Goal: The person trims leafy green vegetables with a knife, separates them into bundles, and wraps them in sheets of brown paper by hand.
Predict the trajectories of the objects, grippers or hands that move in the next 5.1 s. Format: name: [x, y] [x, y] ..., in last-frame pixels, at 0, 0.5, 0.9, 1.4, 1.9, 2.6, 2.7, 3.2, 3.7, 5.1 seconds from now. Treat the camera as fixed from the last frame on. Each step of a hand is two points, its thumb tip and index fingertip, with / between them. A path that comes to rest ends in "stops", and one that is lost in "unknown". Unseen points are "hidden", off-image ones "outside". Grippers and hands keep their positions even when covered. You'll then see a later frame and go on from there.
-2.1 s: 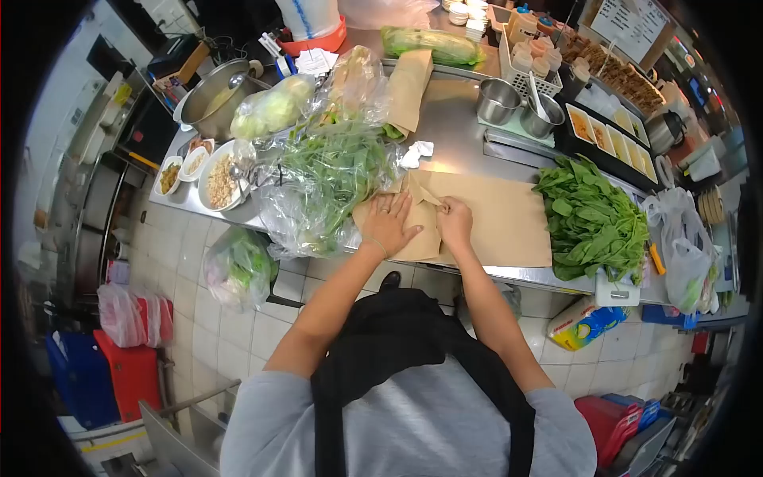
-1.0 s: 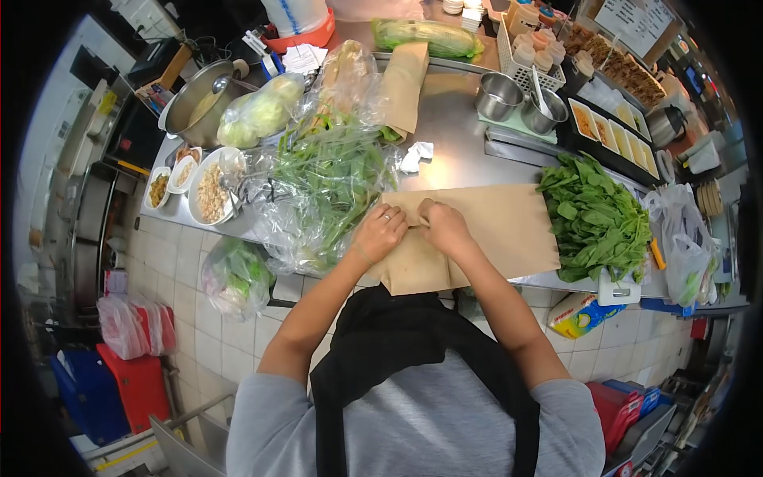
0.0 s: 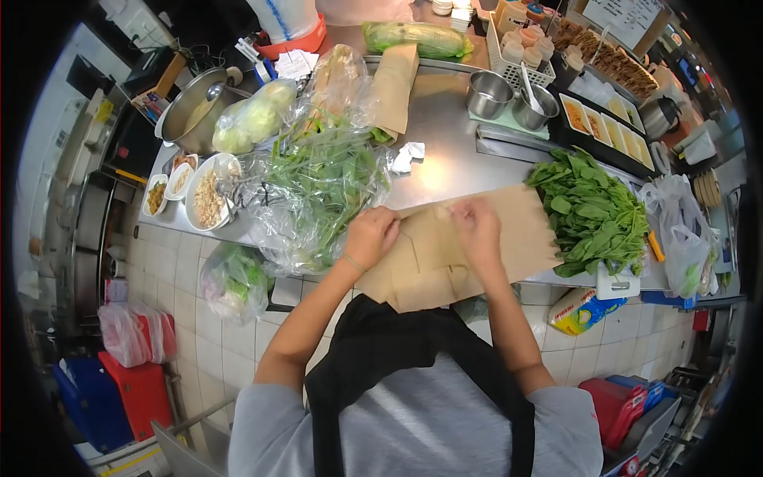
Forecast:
brown paper sheet: [453, 247] [501, 254] [539, 264] [494, 202] [479, 233] [533, 237] [524, 248] [474, 203] [463, 223] [446, 187]
left hand: [396, 224]/[395, 221] [465, 317]/[470, 316] [482, 381]/[491, 373] [442, 206]/[448, 210] [407, 206]/[412, 215] [477, 210]/[464, 213] [488, 221]/[480, 227] [429, 198]/[402, 192] [417, 226]/[414, 227] [443, 219]/[433, 189]
right hand: [455, 211]/[460, 207] [446, 299]/[454, 275] unknown

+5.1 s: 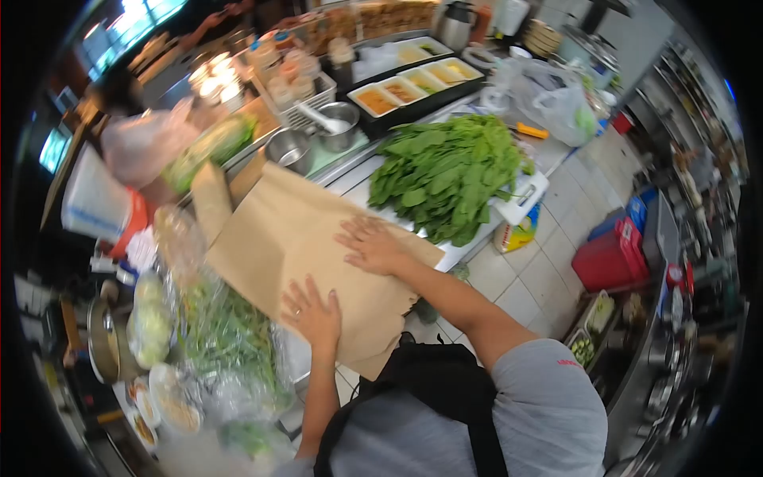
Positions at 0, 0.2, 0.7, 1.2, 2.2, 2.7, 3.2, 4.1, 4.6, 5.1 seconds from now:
brown paper sheet: [316, 262] [317, 259] [322, 236] stops
bunch of leafy greens: [444, 175] [444, 175] [438, 171] [444, 176] [443, 177] [438, 180] [424, 173] [442, 106] [350, 254] [355, 259]
left hand: [332, 294]/[305, 279] [329, 293]/[303, 278] [504, 187]/[516, 145] [500, 139]/[480, 103] [478, 110]/[472, 128] [469, 118]/[456, 135] [441, 120]/[443, 131] outside/[461, 6] [404, 183]/[390, 196] [387, 209]/[357, 192]
right hand: [348, 256]/[340, 232] [391, 249]/[389, 242] [506, 189]/[503, 187] [508, 164]/[497, 168] [477, 150]/[496, 159] [489, 141]/[493, 156] [468, 131]/[492, 142] [523, 26]/[563, 23] [400, 204]/[406, 191] [385, 229]/[412, 231]

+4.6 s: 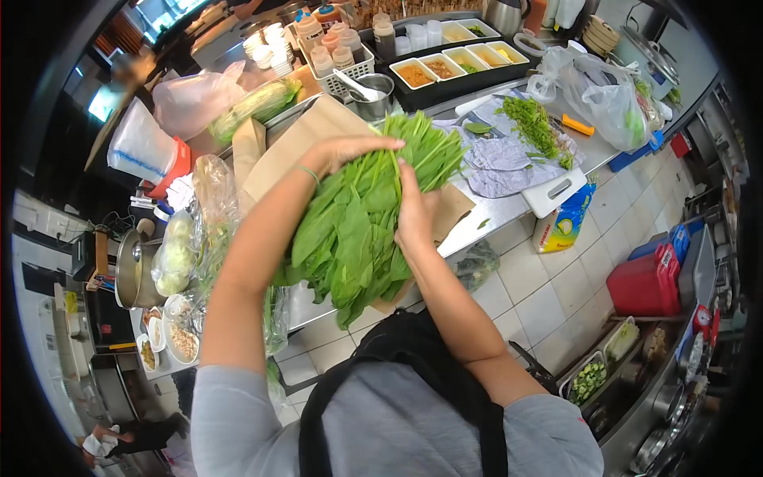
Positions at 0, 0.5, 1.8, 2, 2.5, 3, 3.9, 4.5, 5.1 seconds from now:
brown paper sheet: [312, 149] [312, 149] [353, 154] [362, 155] [362, 153] [346, 166] [340, 189] [321, 186] [313, 184]
bunch of leafy greens: [364, 215] [372, 223] [370, 220] [372, 225] [364, 213] [343, 202] [338, 230] [293, 272] [284, 257]
left hand: [406, 145]/[401, 160] [401, 174]/[380, 157] [427, 214]/[380, 167] [430, 251]/[391, 186] [390, 224]/[387, 185] [431, 250]/[426, 229] [377, 259]/[369, 226] [370, 247]/[360, 219] [353, 232]/[349, 197]
right hand: [400, 165]/[415, 156] [399, 195]/[429, 202] [429, 216]/[423, 228] [432, 220]/[427, 229] [406, 234]/[389, 206] [388, 216]/[376, 194] [404, 249]/[384, 218] [408, 233]/[371, 200] [393, 226]/[360, 188]

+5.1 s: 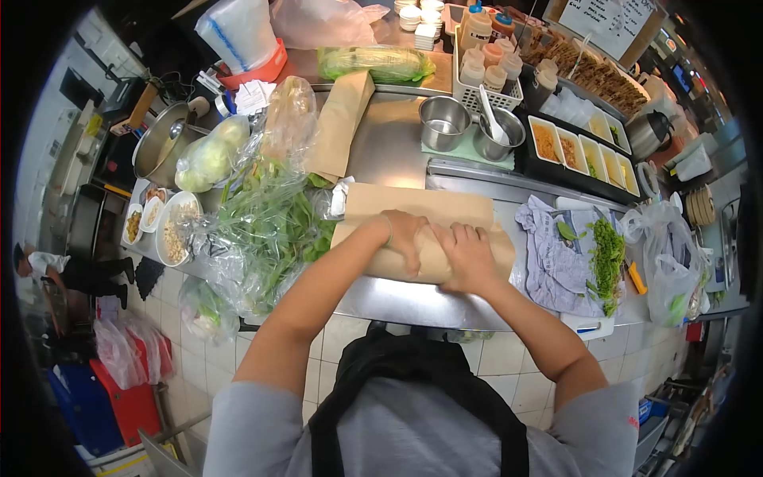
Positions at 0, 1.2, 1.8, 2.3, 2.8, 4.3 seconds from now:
brown paper sheet: [423, 235] [439, 250] [441, 255] [414, 255] [411, 254] [397, 266]
bunch of leafy greens: [324, 242] hidden [341, 296] [337, 329] [343, 333] hidden
left hand: [407, 264]/[422, 224] [436, 255]/[422, 229] [434, 265]/[429, 241] [411, 262]/[399, 248] [409, 259]/[399, 240] [405, 276]/[388, 261]
right hand: [445, 279]/[441, 228] [513, 280]/[537, 249] [534, 273]/[531, 266] [500, 294]/[504, 292] [504, 214]/[505, 214] [507, 321]/[519, 302]

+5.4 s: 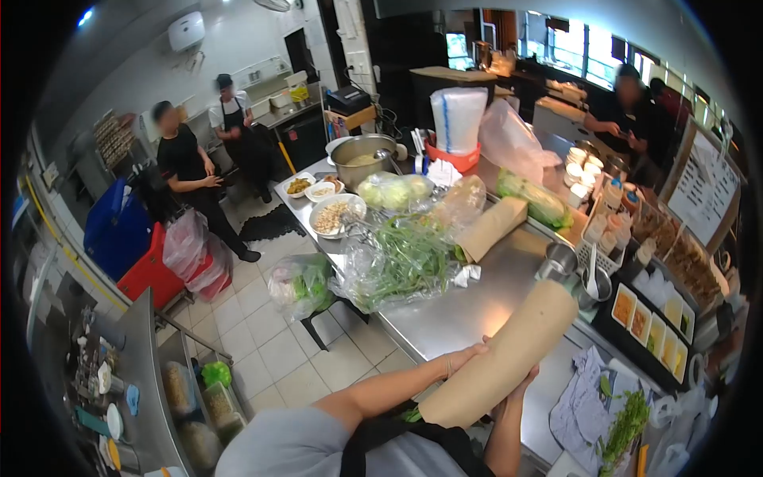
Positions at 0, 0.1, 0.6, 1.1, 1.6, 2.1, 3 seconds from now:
brown paper sheet: [503, 354] [512, 354] [540, 342] [477, 305] [500, 344] [538, 366] [442, 416]
left hand: [491, 347]/[506, 362] [497, 340]/[516, 359] [455, 225]/[455, 221] [475, 245]/[474, 242] [480, 301]/[475, 298] [487, 333]/[487, 327] [447, 398]/[498, 368]
right hand: [539, 356]/[511, 333] [547, 355]/[523, 334] [559, 332]/[527, 316] [508, 314]/[501, 289] [519, 330]/[499, 313] [554, 348]/[525, 338] [455, 415]/[452, 379]

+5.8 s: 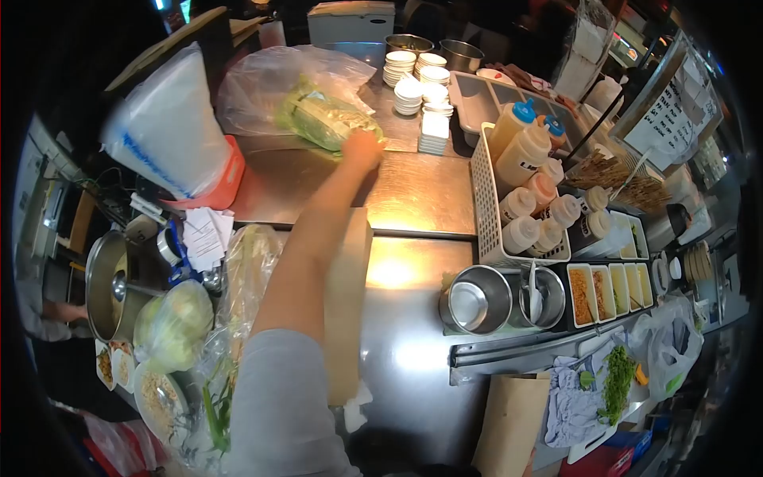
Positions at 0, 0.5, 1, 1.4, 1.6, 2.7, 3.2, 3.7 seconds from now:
brown paper sheet: hidden hidden hidden [391, 348] [369, 312] [367, 304] [367, 304] hidden
bunch of leafy greens: hidden hidden hidden [381, 412] [375, 379] [362, 413] [362, 413] hidden
brown paper-wrapped vegetable bundle: [346, 304] [346, 304] [334, 294] [315, 296] [313, 292] [321, 301] [321, 301] hidden
napa cabbage in plastic wrap: [330, 122] [313, 97] [313, 97] [313, 97] [313, 97] [313, 97] [313, 97] hidden
left hand: [384, 151]/[371, 127] [368, 136]/[339, 112] [350, 364]/[342, 312] [329, 356]/[310, 304] [331, 357]/[309, 302] [144, 59]/[144, 51] [154, 43]/[155, 43] unknown

